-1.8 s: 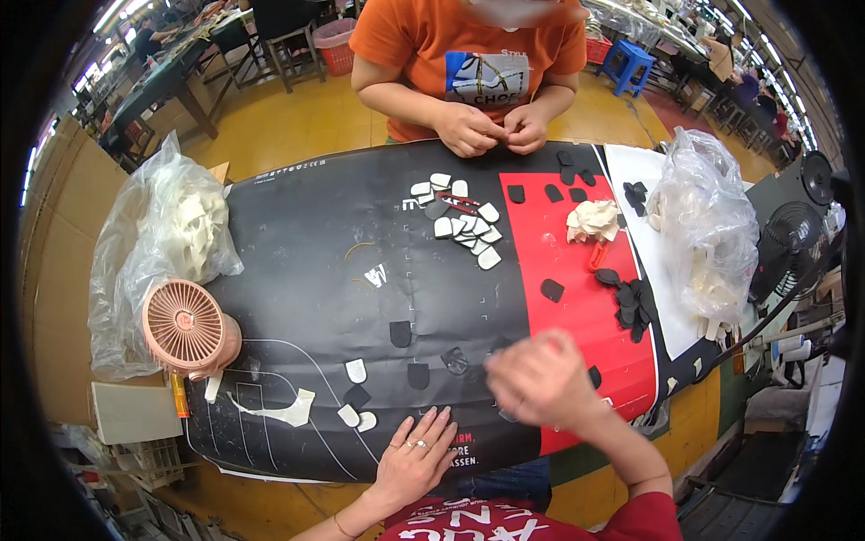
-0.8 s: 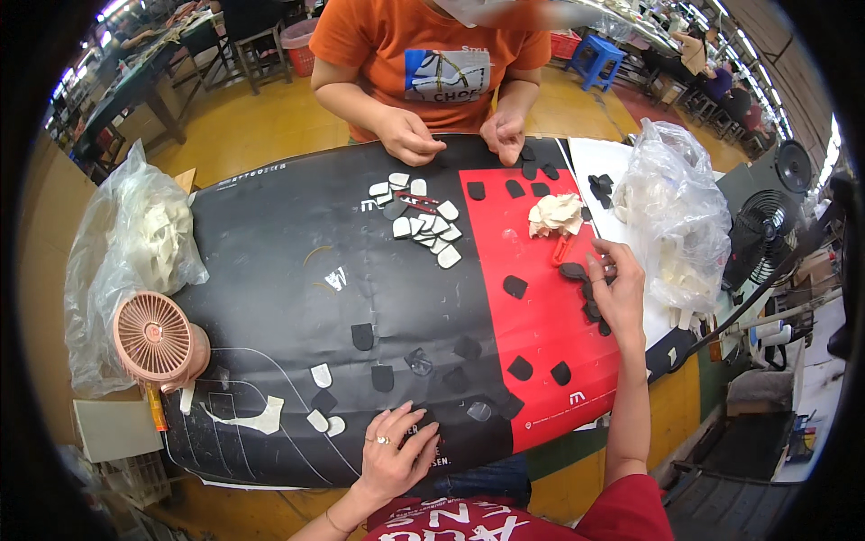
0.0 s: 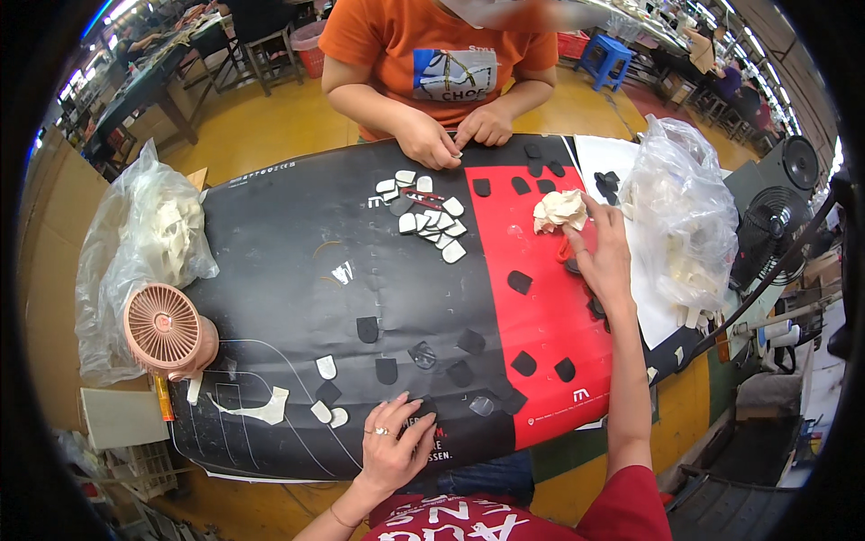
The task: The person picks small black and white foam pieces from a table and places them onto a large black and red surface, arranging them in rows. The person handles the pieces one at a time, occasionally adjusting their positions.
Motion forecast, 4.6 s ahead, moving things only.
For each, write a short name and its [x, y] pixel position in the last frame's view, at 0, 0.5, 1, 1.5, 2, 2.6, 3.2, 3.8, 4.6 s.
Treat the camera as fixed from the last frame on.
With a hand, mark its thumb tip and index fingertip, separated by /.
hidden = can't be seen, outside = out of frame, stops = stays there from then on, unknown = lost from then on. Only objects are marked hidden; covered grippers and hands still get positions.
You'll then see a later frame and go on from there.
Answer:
cream foam cutout bunch: [560, 211] [562, 216] [580, 199] [517, 286] [487, 275] [482, 264] [497, 278] [443, 283] [438, 266]
cream foam cutout clump: hidden hidden hidden hidden hidden [419, 245] [317, 241] [311, 257] [311, 257]
left hand: [429, 429]/[430, 416] [427, 428]/[429, 417] [415, 413]/[416, 398] [516, 265]/[503, 239] [434, 272]/[436, 234] [392, 246]/[396, 224] [308, 250]/[309, 213] [430, 282]/[440, 247] [439, 265]/[440, 242]
right hand: [572, 226]/[581, 209] [577, 235]/[576, 221] [604, 201]/[605, 193] [539, 298]/[539, 266] [522, 278]/[535, 257] [510, 268]/[521, 243] [518, 284]/[518, 256] [479, 297]/[477, 243] [466, 300]/[472, 290]

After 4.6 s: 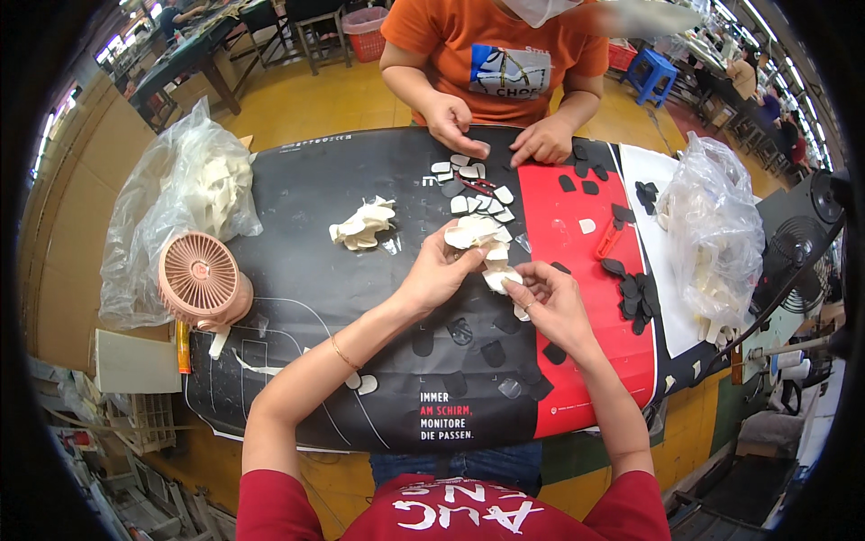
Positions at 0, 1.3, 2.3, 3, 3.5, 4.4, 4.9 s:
cream foam cutout bunch: [485, 248] [501, 240] stops
cream foam cutout clump: [362, 225] [381, 218] [368, 196] stops
small stack of cream foam cutouts: hidden hidden [373, 269] [458, 421] [456, 418] [451, 414] [450, 416]
left hand: [486, 247]/[488, 226] [384, 235]/[377, 232] [365, 271]/[375, 273] [460, 409]/[460, 411] [459, 416]/[455, 386] [442, 393]/[442, 384] [466, 405]/[468, 392]
right hand: [507, 284]/[512, 276] [389, 216]/[395, 210] [413, 230]/[417, 205] [482, 414]/[488, 401] [514, 403]/[520, 395] [480, 414]/[486, 394] [477, 395]/[480, 389]

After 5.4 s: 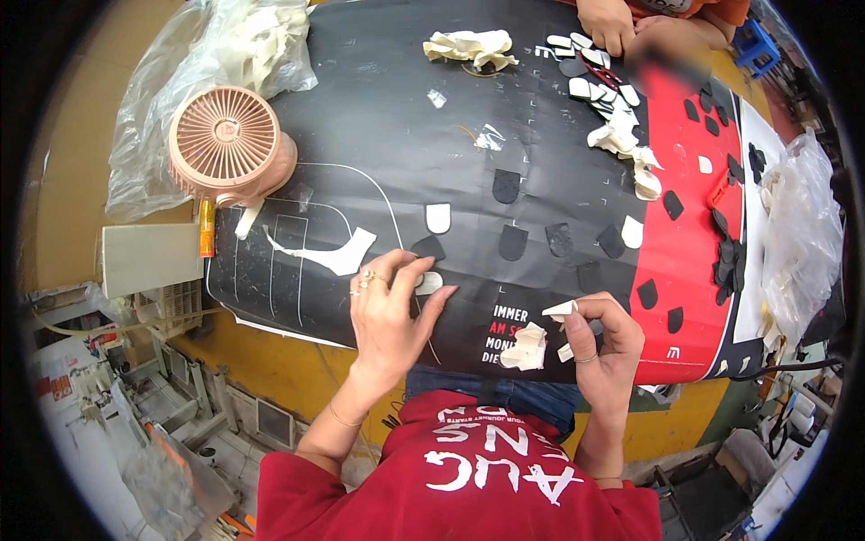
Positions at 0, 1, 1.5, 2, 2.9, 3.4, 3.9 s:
thin white foam tab: [560, 311] [560, 304] [543, 297] [557, 305] [550, 310] [575, 327] [508, 304]
thin white foam tab: hidden hidden hidden hidden hidden [492, 308] [460, 316]
white foam tab with black backing: [427, 283] [411, 252] stops
left hand: [439, 289]/[426, 263] [505, 297]/[506, 272] [519, 309]/[528, 290] [526, 319]/[541, 302] [526, 323]/[535, 310] [471, 310]/[471, 298] [487, 310]/[501, 292]
right hand: [565, 315]/[569, 313] [563, 311]/[568, 307] [555, 310]/[574, 307] [555, 327]/[558, 313] [544, 333]/[551, 319] [575, 342]/[580, 331] [511, 346]/[526, 311]

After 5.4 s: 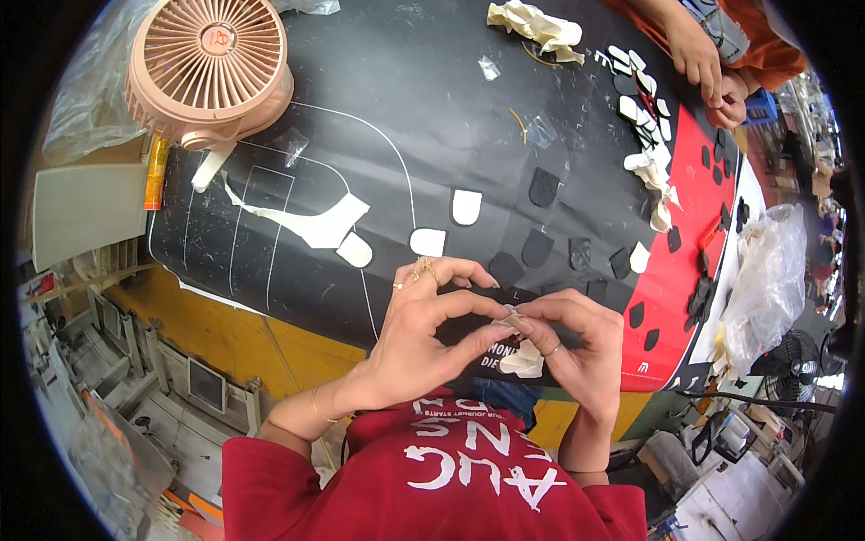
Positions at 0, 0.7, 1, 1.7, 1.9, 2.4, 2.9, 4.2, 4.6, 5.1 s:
thin white foam tab: [514, 319] [511, 278] [508, 274] [506, 269] [509, 270] [509, 269] [505, 271] [380, 185] stops
thin white foam tab: hidden [504, 315] [504, 315] [504, 315] [504, 315] [504, 315] [504, 315] [494, 326] [529, 314] [548, 322]
black foam tab: [506, 268] hidden hidden hidden hidden [508, 273] [505, 273] [380, 188] stops
left hand: [499, 338]/[501, 315] [470, 287]/[485, 262] [468, 291]/[486, 263] [458, 302]/[492, 268] [456, 302]/[489, 268] [460, 300]/[488, 268] [458, 298]/[485, 266] [474, 318]/[478, 265] [516, 315]/[519, 284] [528, 331]/[542, 321]
right hand: [518, 321]/[522, 308] [520, 278]/[523, 285] [520, 272]/[524, 280] [510, 272]/[519, 285] [513, 278]/[526, 294] [521, 313]/[514, 277] [530, 312]/[525, 274] [496, 331]/[511, 325] [526, 339]/[542, 295] [551, 324]/[536, 306]

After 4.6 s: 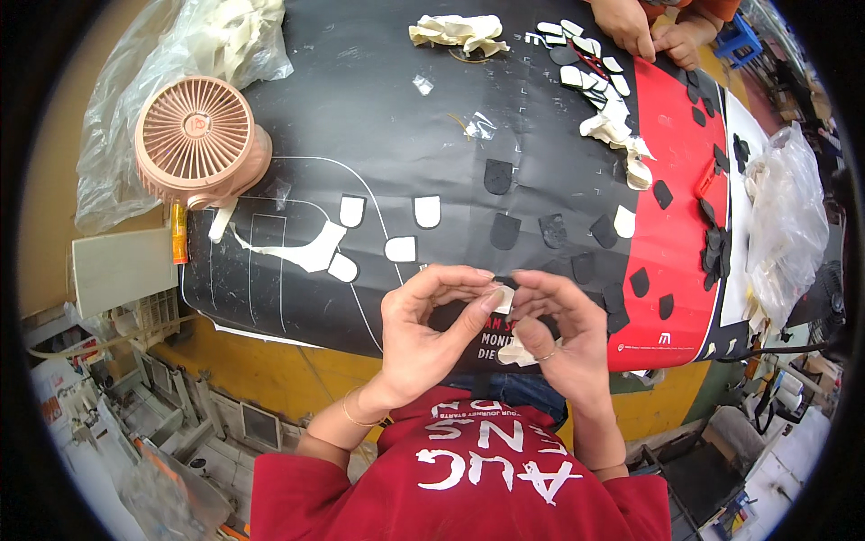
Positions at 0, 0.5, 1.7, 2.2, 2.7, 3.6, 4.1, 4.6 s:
thin white foam tab: [501, 298] [523, 303] [499, 287] [494, 260] stops
black foam tab: [504, 231] [504, 231] [504, 231] hidden hidden hidden hidden [488, 260]
left hand: [491, 302]/[489, 272] [512, 316]/[516, 303] [488, 305]/[486, 291] [471, 293]/[470, 264] [474, 296]/[472, 266] [476, 297]/[474, 263] [474, 298]/[475, 265] [463, 296]/[482, 263]
right hand: [506, 323]/[517, 279] [528, 305]/[513, 291] [509, 292]/[505, 274] [505, 262]/[512, 258] [507, 259]/[511, 258] [511, 261]/[516, 263] [510, 261]/[514, 262] [505, 263]/[513, 252]

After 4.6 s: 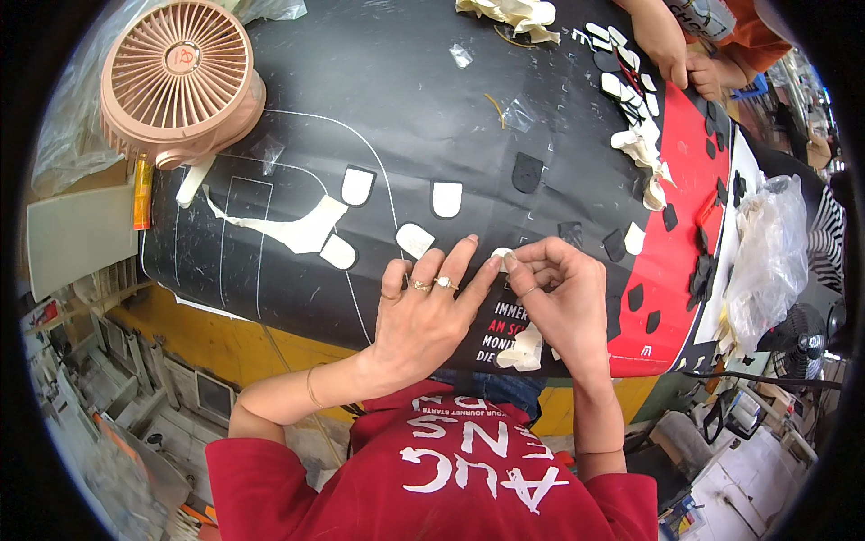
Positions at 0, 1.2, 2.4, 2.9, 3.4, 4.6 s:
small stack of cream foam cutouts: [520, 349] [520, 349] [520, 349] [536, 317] [537, 325] [556, 307]
thin white foam tab: [503, 257] [499, 252] [374, 182] stops
thin white foam tab: hidden hidden hidden hidden [549, 344] [578, 331]
black foam tab: [503, 260] [499, 255] [374, 185] stops
left hand: [462, 291]/[488, 259] [456, 290]/[481, 259] [486, 337]/[493, 309] [514, 308]/[515, 298] [521, 314]/[527, 294] [549, 336]/[573, 327]
right hand: [513, 262]/[521, 252] [467, 304]/[512, 244] [549, 295]/[558, 270] [532, 352]/[558, 333] [558, 351]/[565, 336] [575, 350]/[584, 332]

